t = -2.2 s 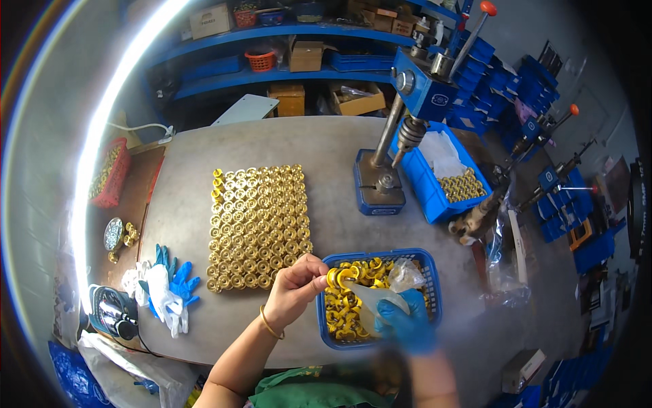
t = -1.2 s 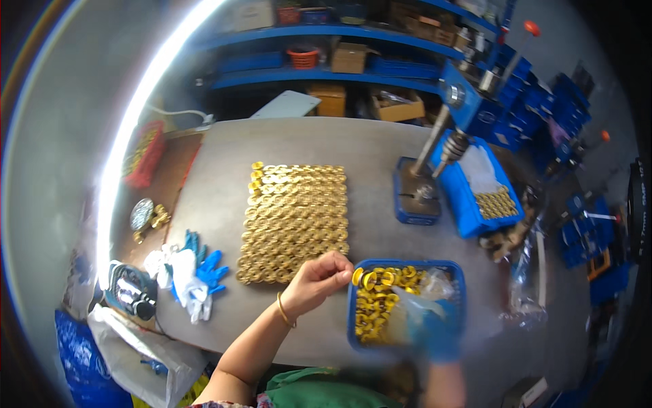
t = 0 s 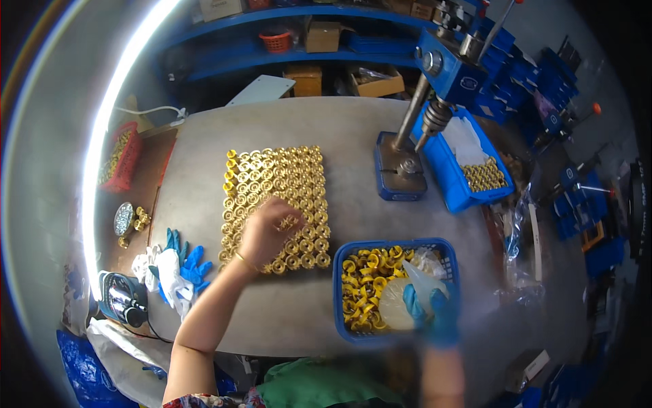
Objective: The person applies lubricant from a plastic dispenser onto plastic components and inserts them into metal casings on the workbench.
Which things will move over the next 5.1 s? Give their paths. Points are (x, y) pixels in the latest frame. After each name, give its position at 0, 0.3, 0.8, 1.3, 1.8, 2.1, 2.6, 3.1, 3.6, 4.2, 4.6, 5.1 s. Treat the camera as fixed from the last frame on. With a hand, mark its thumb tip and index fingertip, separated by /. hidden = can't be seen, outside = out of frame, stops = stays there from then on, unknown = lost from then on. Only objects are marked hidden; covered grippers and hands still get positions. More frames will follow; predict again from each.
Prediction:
clear plastic lubricant piping bag: (410, 296) (408, 297) (405, 294) (398, 295) (398, 295) (399, 296) (413, 291) (424, 279) (421, 279) (398, 295) stops
yellow plastic spool component: hidden hidden (364, 253) (369, 264) (369, 264) (367, 265) (370, 271) (412, 283) (386, 268) (368, 266) (367, 265) (361, 268)
left hand: (302, 226)/(300, 218) (363, 264)/(361, 258) (355, 250)/(344, 256) (350, 266)/(352, 261) (350, 259)/(357, 263) (348, 255)/(356, 264) (356, 267)/(357, 265) (385, 293)/(379, 277) (364, 269)/(361, 265) (348, 265)/(349, 263) (346, 260)/(349, 263) (342, 261)/(345, 268)
right hand: (434, 296)/(415, 302) (434, 298)/(416, 304) (416, 295)/(400, 297) (400, 296)/(392, 302) (398, 296)/(393, 301) (401, 295)/(396, 306) (411, 298)/(403, 289) (402, 284)/(405, 265) (405, 282)/(404, 270) (401, 290)/(393, 301) stops

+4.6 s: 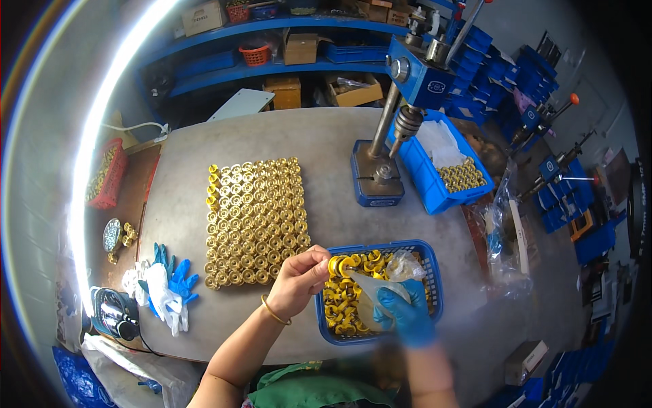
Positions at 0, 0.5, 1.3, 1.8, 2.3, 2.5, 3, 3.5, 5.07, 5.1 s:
clear plastic lubricant piping bag: (378, 296) (375, 296) (385, 296) (392, 296) (400, 293) (400, 294) (382, 299) (381, 298) (403, 283) (403, 282)
yellow plastic spool component: (340, 266) (335, 269) (210, 211) stops
yellow plastic spool component: hidden hidden hidden hidden hidden hidden (344, 271) (347, 275) (385, 278) (385, 277)
left hand: (327, 265)/(330, 268) (323, 266)/(326, 273) (206, 209)/(204, 208) (274, 248)/(271, 239) (343, 322)/(348, 317) (337, 305)/(333, 301) (331, 274)/(337, 275) (336, 275)/(341, 276) (367, 294)/(361, 282) (367, 293)/(361, 281)
right hand: (381, 291)/(375, 302) (381, 290)/(374, 299) (412, 284)/(395, 293) (412, 289)/(393, 295) (443, 277)/(424, 307) (427, 285)/(405, 307) (381, 308)/(374, 309) (379, 304)/(378, 303) (385, 286)/(385, 269) (384, 287)/(384, 270)

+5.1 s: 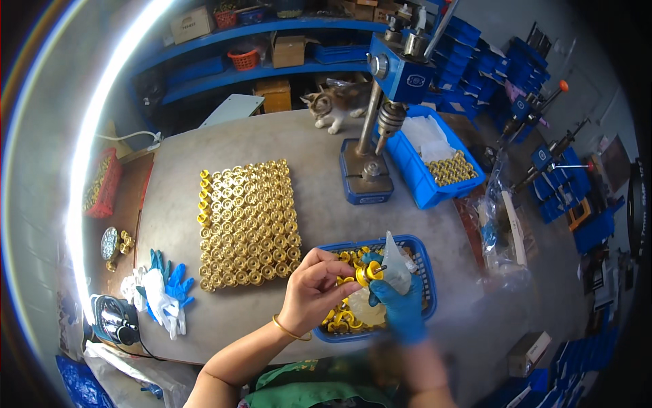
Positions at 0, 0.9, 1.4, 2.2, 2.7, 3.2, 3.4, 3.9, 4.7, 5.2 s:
clear plastic lubricant piping bag: (392, 277) (375, 293) (374, 293) (380, 295) (375, 292) (384, 292) (398, 290) (397, 292) (380, 295) (381, 296)
yellow plastic spool component: (369, 272) (342, 264) (342, 264) (291, 262) (203, 228) stops
left hand: (356, 289)/(349, 278) (330, 268)/(331, 265) (326, 260)/(334, 264) (279, 259)/(278, 256) (198, 227)/(195, 226) (256, 249)/(253, 241) (336, 282)/(336, 274) (343, 275)/(341, 274) (333, 275)/(339, 271) (332, 271)/(339, 277)
right hand: (372, 283)/(372, 266) (381, 288)/(372, 300) (379, 290)/(373, 301) (402, 288)/(389, 283) (409, 280)/(390, 292) (415, 281)/(392, 291) (444, 273)/(415, 295) (422, 281)/(403, 305) (376, 301)/(373, 309) (379, 300)/(375, 302)

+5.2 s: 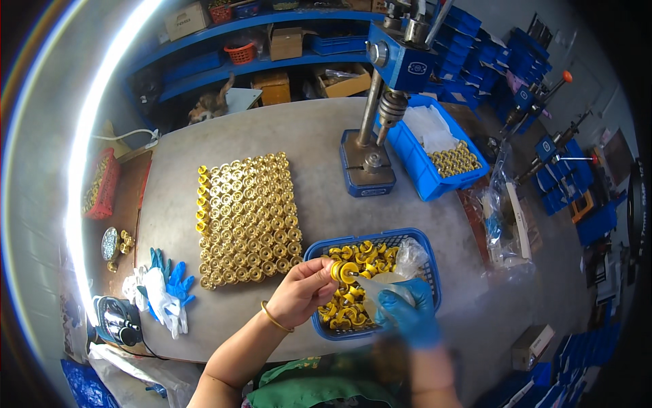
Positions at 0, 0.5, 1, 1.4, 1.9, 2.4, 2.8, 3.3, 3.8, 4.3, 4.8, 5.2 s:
clear plastic lubricant piping bag: (383, 293) (397, 286) (400, 277) (389, 290) (387, 294) (387, 293) (386, 293) (391, 291) stops
yellow plastic spool component: (343, 271) (346, 278) (379, 274) (351, 262) (352, 272) (351, 270) (348, 274) (205, 238) (201, 238) stops
left hand: (332, 268)/(339, 274) (344, 275)/(344, 272) (361, 292)/(354, 281) (340, 269)/(338, 265) (340, 273)/(340, 272) (336, 264)/(339, 275) (335, 267)/(341, 277) (206, 239)/(204, 238) (197, 239)/(195, 237) (197, 239)/(195, 237) (291, 288)/(288, 278) (325, 316)/(325, 307)
right hand: (381, 298)/(377, 299) (385, 292)/(380, 274) (380, 285)/(381, 263) (390, 289)/(380, 284) (387, 293)/(378, 299) (388, 292)/(378, 299) (388, 293)/(381, 301) (407, 287)/(398, 289) (423, 285)/(399, 293) (421, 280)/(405, 304) stops

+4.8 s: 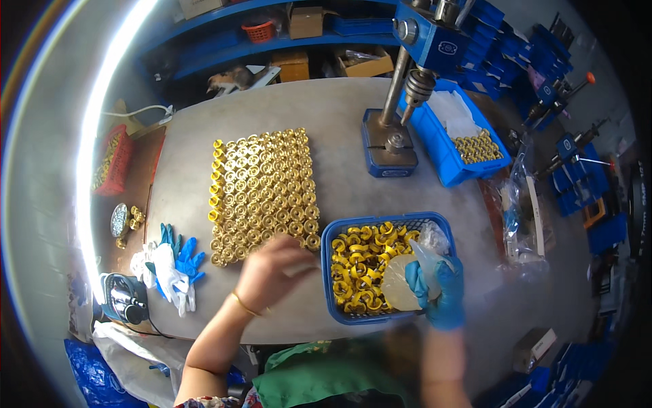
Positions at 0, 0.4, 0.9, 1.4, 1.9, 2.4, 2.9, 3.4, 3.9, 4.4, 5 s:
clear plastic lubricant piping bag: (412, 276) (413, 274) (411, 276) (411, 276) (401, 273) (406, 275) (405, 275) (405, 275) (411, 277) (418, 260) (403, 273)
yellow plastic spool component: hidden hidden hidden hidden (366, 250) (369, 252) (370, 253) (368, 255) (373, 262) (399, 255) (368, 236)
left hand: (306, 266)/(304, 256) (339, 298)/(340, 289) (336, 297)/(334, 288) (348, 284)/(338, 280) (351, 255)/(350, 250) (356, 258)/(355, 250) (354, 253)/(358, 252) (354, 252)/(363, 256) (357, 259)/(360, 257) (376, 271)/(368, 255) (352, 245)/(351, 244)
right hand: (443, 261)/(424, 290) (444, 264)/(425, 293) (442, 260)/(422, 288) (433, 263)/(409, 273) (398, 280)/(391, 288) (404, 279)/(396, 287) (405, 276)/(397, 288) (406, 275)/(397, 282) (422, 275)/(406, 268) (397, 265)/(398, 241) (407, 270)/(393, 270)

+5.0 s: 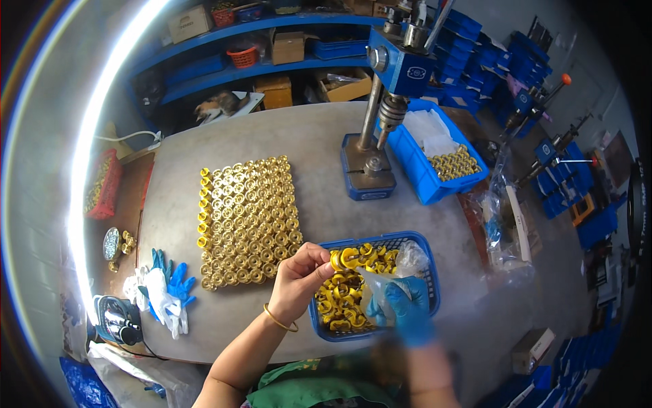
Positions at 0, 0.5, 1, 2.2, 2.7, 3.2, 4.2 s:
clear plastic lubricant piping bag: (382, 291) (382, 293) (384, 294) (385, 293) (410, 291) (411, 289) (402, 291)
yellow plastic spool component: (344, 259) (347, 271) (346, 271) (200, 255) (202, 256) stops
left hand: (333, 267)/(331, 266) (335, 270)/(337, 272) (333, 265)/(336, 274) (199, 254)/(196, 253) (199, 256)/(196, 253) (365, 273)/(359, 267) (346, 268)/(344, 275)
right hand: (385, 288)/(372, 288) (384, 291)/(375, 301) (386, 289)/(379, 301) (421, 284)/(405, 293) (470, 264)/(435, 261) (451, 269)/(432, 298) (392, 298)/(385, 306)

